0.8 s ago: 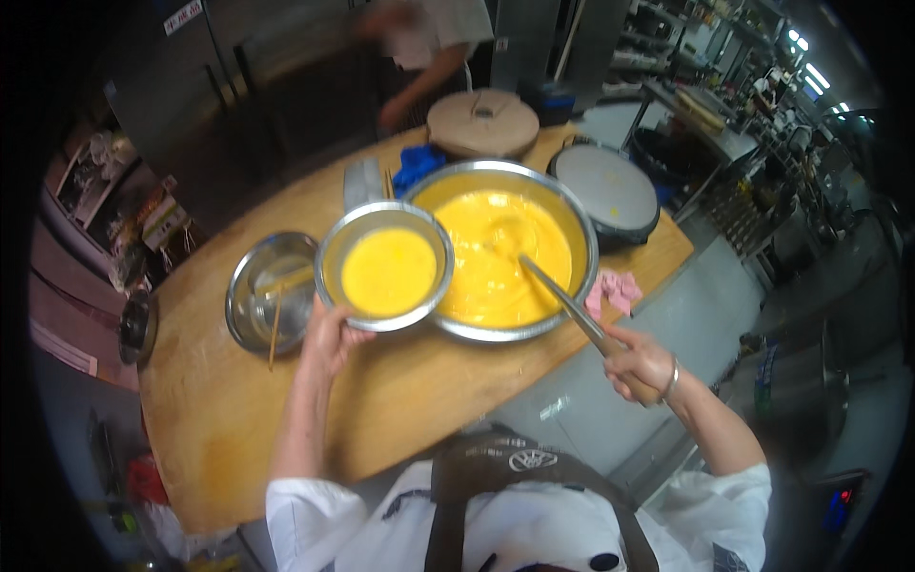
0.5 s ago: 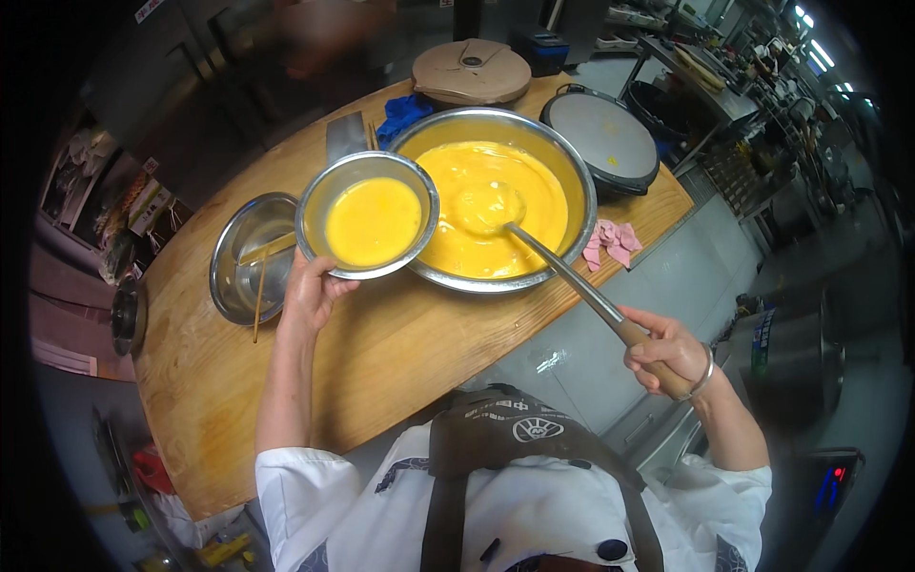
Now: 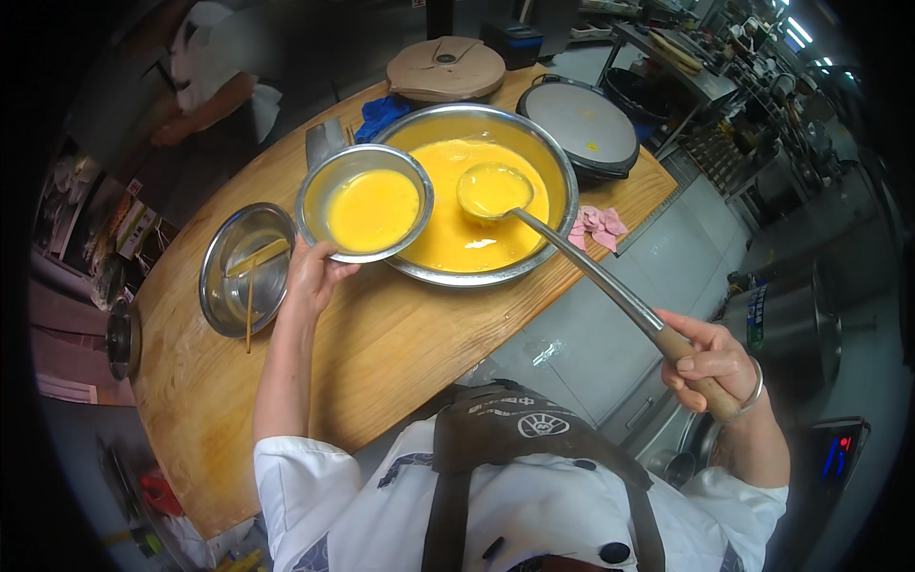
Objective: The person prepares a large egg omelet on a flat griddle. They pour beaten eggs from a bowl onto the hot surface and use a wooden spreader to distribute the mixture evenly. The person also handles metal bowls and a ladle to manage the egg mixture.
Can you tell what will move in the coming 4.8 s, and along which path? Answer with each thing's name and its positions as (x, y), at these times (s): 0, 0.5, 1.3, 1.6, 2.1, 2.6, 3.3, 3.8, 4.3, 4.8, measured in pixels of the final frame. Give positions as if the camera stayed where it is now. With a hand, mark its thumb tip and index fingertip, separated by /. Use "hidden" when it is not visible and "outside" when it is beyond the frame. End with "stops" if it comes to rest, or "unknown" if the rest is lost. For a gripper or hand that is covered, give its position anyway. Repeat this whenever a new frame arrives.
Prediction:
small steel bowl of beaten egg: (366, 203) (394, 185) (394, 186) (384, 189) (376, 192) (384, 186) (394, 191) (382, 207) (380, 221) (382, 236)
long steel ladle with wooden handle: (589, 269) (595, 212) (555, 215) (576, 226) (564, 252) (593, 210) (567, 225) (554, 214) (532, 208) (532, 208)
left hand: (336, 243)/(323, 217) (370, 216)/(356, 193) (364, 222)/(352, 196) (354, 225)/(345, 206) (347, 228)/(338, 207) (358, 220)/(351, 201) (364, 227)/(357, 205) (350, 250)/(337, 221) (344, 268)/(333, 236) (343, 281)/(335, 245)
right hand: (685, 366)/(655, 315) (703, 376)/(676, 284) (640, 395)/(633, 310) (627, 356)/(627, 290) (619, 354)/(612, 300) (667, 361)/(654, 285) (633, 380)/(621, 306) (615, 268)/(605, 225) (488, 229)/(440, 213) (475, 196)/(427, 187)

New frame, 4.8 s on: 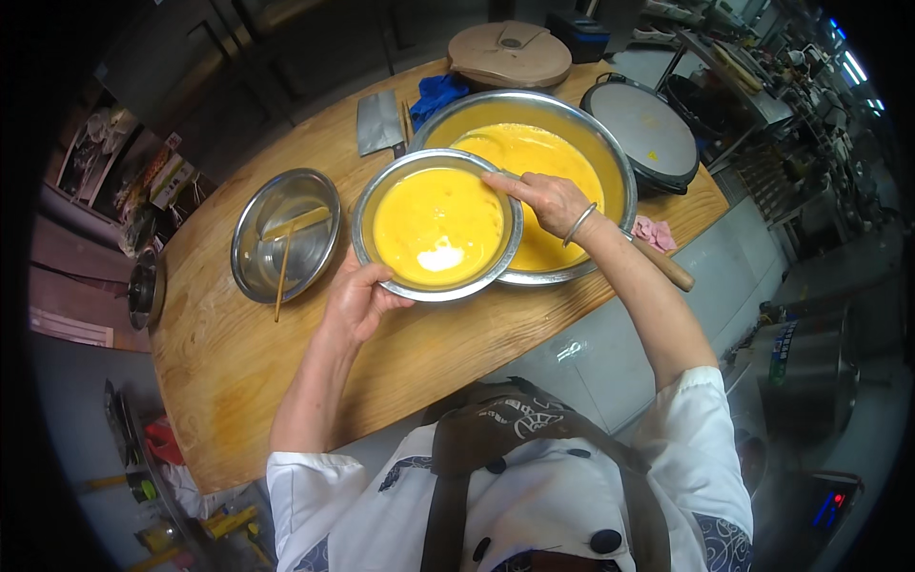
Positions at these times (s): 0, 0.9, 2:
small steel bowl of beaten egg: (436, 225) (408, 282) (397, 322)
left hand: (390, 268)/(384, 227) (366, 337)/(357, 298) (380, 370)/(371, 347)
right hand: (536, 194)/(488, 179) (618, 276)/(595, 244) (631, 238)/(643, 232)

